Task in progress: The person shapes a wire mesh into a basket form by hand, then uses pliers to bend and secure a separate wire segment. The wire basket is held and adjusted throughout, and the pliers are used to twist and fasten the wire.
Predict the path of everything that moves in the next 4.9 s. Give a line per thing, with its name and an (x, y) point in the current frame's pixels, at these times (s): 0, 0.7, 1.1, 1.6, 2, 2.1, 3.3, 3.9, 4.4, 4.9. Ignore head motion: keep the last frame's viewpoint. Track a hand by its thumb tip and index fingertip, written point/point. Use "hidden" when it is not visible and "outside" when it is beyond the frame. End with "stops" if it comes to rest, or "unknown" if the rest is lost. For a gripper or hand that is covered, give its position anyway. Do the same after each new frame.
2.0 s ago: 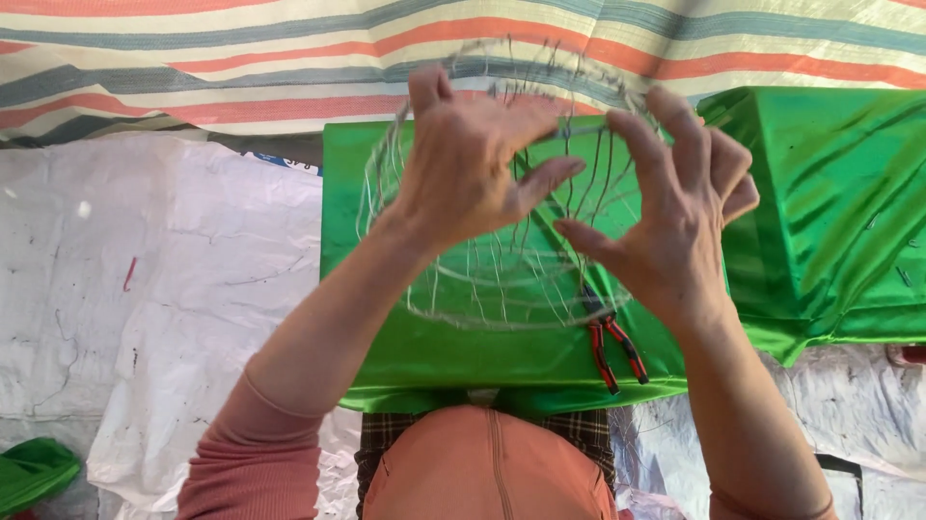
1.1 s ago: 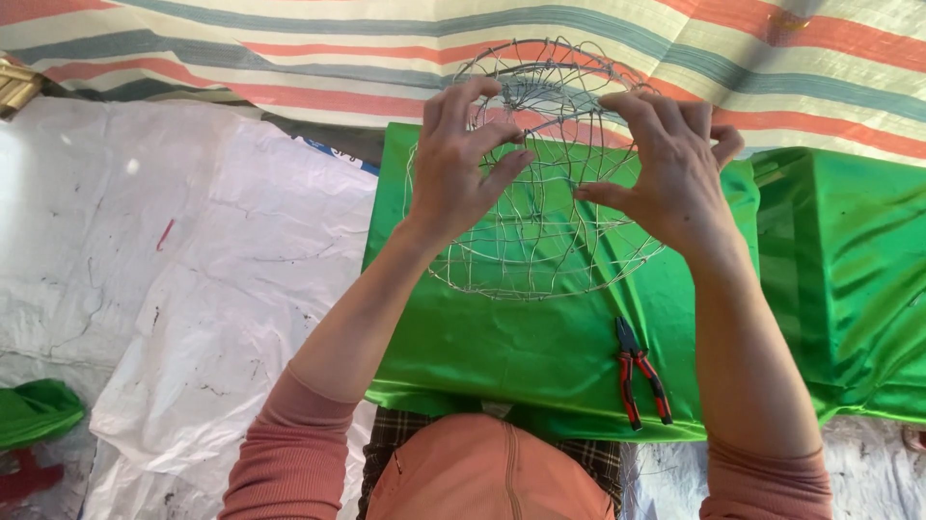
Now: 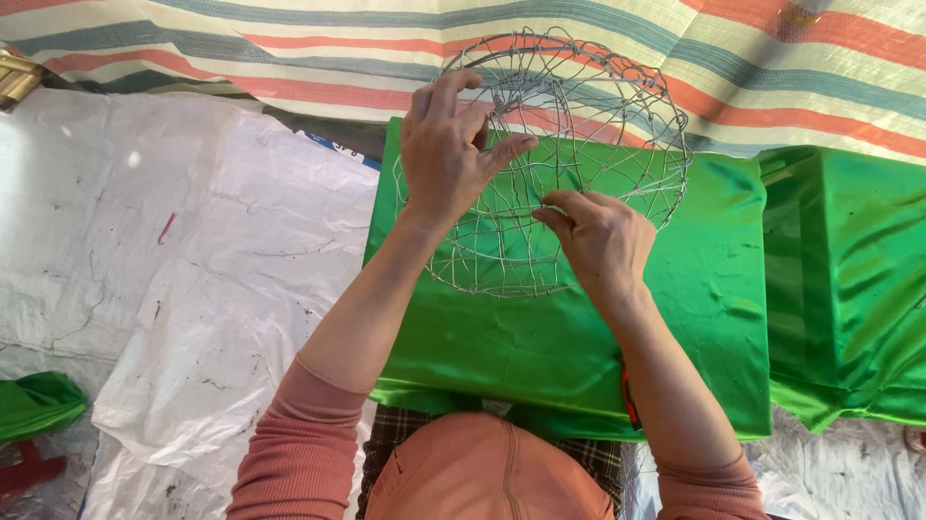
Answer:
left hand: (534, 140)/(482, 139) (516, 175)/(511, 160) (517, 212)/(519, 205) (510, 202)/(512, 201) (511, 205)/(510, 205) (514, 206)/(510, 209) (512, 204)/(501, 204) (503, 209)/(494, 201) (506, 129)/(488, 125) (530, 158)/(490, 170)
right hand: (535, 206)/(545, 202) (535, 199)/(562, 181) (527, 192)/(558, 178) (531, 186)/(549, 186) (530, 179)/(550, 192) (531, 177)/(551, 192) (531, 222)/(543, 220) (540, 228)/(539, 229) (554, 238)/(547, 237) (627, 219)/(636, 200)

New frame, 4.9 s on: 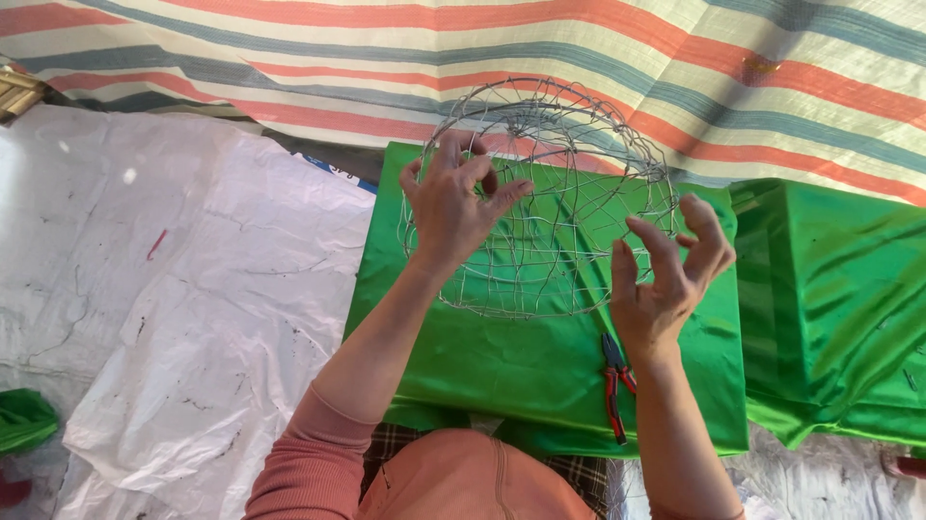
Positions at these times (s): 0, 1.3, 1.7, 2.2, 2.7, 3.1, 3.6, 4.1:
wire mesh basket: (538, 196) (545, 119) (531, 226) (535, 274) (526, 279) (552, 249) (562, 196) (559, 194)
left hand: (533, 181)/(494, 191) (579, 236)/(524, 222) (515, 329)/(520, 326) (467, 408)/(474, 394) (416, 350)/(419, 345) (502, 282)/(475, 229) (554, 249)/(540, 199) (554, 247)/(548, 222)
right hand: (620, 239)/(629, 221) (713, 236)/(710, 229) (648, 295)/(663, 281) (655, 318)/(655, 311) (667, 315)/(678, 291) (675, 255)/(676, 233) (667, 189)/(690, 170) (563, 242)/(607, 206)

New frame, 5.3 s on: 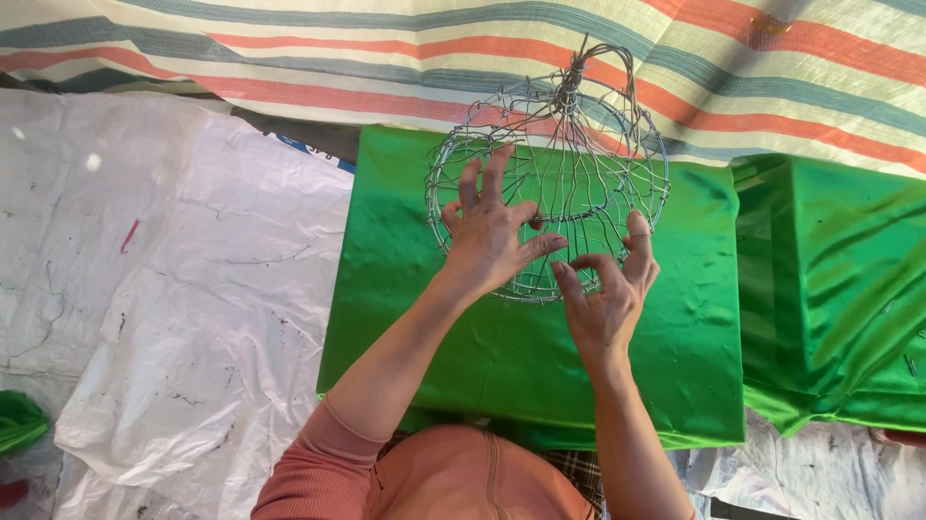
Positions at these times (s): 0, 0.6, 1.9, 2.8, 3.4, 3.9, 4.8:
wire mesh basket: (548, 185) (550, 185) (553, 191) (555, 163) (554, 162) (553, 144) (538, 149)
left hand: (567, 239)/(531, 229) (566, 244)/(530, 235) (508, 285)/(507, 261) (557, 256)/(539, 245) (552, 234)/(530, 228) (543, 189)/(511, 199) (544, 212)/(515, 222)
right hand: (555, 262)/(575, 265) (539, 259)/(592, 235) (577, 293)/(611, 271) (586, 249)/(632, 232) (633, 247)/(646, 222) (578, 274)/(589, 266) (552, 257)/(573, 240)

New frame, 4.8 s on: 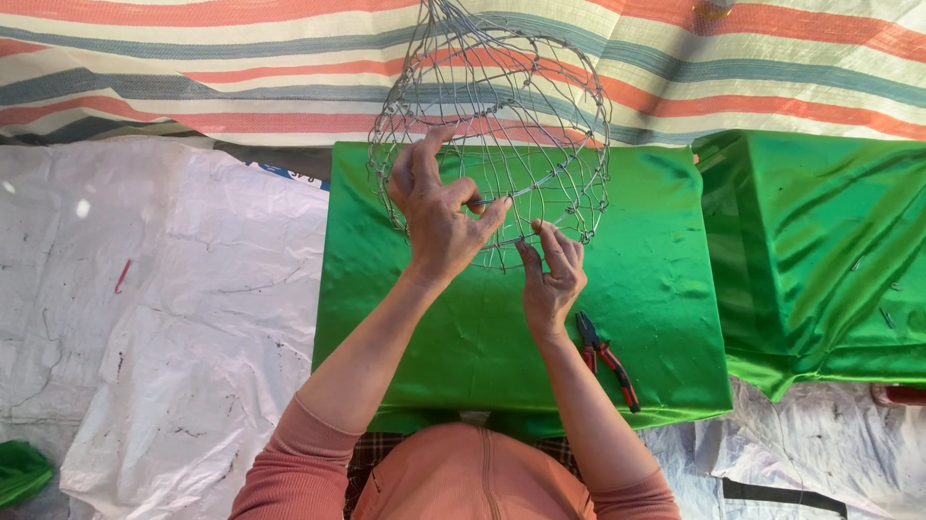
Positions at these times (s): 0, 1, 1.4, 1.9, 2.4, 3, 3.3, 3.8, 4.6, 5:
wire mesh basket: (491, 142) (500, 160) (496, 163) (503, 162) (494, 157) (494, 158) (498, 158) (499, 152) (487, 152) (482, 153)
left hand: (500, 198)/(473, 210) (505, 254)/(496, 249) (472, 236)/(476, 232) (480, 315)/(487, 295) (543, 314)/(528, 251) (561, 293)/(540, 240) (559, 292)/(546, 235) (516, 300)/(492, 253) (495, 250)/(489, 230) (493, 247)/(480, 231)
right hand: (518, 243)/(535, 224) (509, 265)/(539, 229) (512, 261)/(527, 230) (571, 252)/(591, 229) (534, 229)/(572, 202) (554, 222)/(552, 213) (528, 223)/(547, 217) (530, 214)/(546, 209) (519, 203)/(513, 198) (515, 200)/(510, 198)

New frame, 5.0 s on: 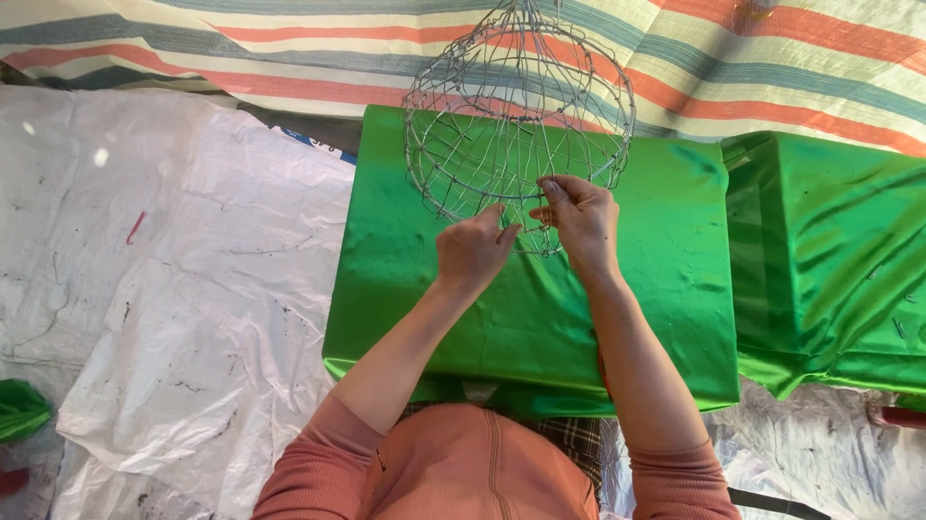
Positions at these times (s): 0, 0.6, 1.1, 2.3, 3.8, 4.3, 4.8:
wire mesh basket: (519, 133) (524, 137) (526, 140) (519, 133) (511, 167) stops
left hand: (519, 229)/(507, 212) (497, 240)/(492, 216) (497, 249)/(457, 237) (470, 238)/(476, 231) (288, 397)/(292, 387) (310, 374)/(313, 364) (403, 405)/(411, 404)
right hand: (548, 182)/(543, 180) (567, 172)/(559, 169) (579, 174)/(570, 172) (585, 161)/(577, 161) unknown

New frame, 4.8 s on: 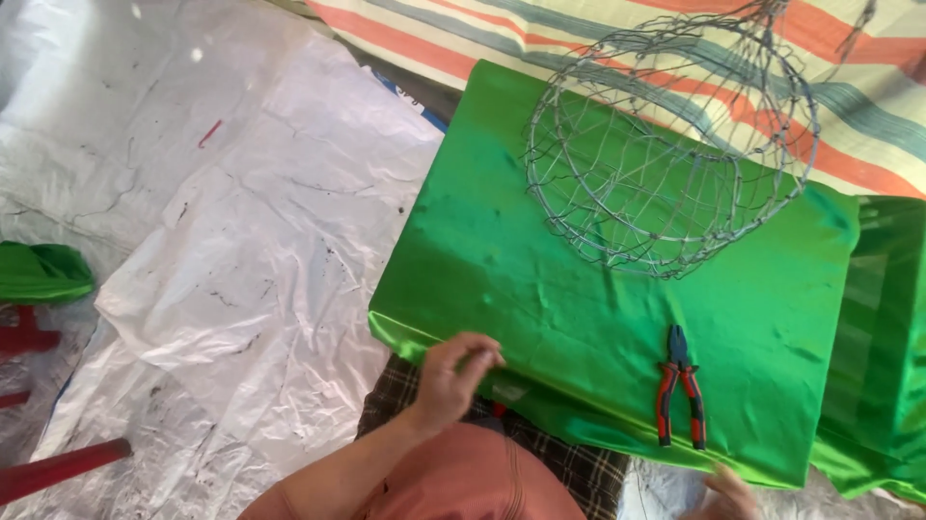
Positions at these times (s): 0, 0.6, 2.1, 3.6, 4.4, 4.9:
red and black pliers: (679, 383) (679, 383) (665, 383) (591, 397) (581, 398) (595, 405)
thin wire segment: hidden (595, 501) (579, 313) (577, 342) (570, 356) (548, 362)
left hand: (490, 353)/(500, 353) (580, 506)/(610, 469) (512, 343)/(523, 329) (528, 368)/(533, 356) (566, 364)/(568, 363) (539, 366)/(542, 359)
right hand: (698, 480)/(686, 482) (463, 493)/(451, 482) (654, 383)/(673, 392) (572, 433)/(578, 434) (561, 431)/(568, 428) (583, 442)/(586, 433)

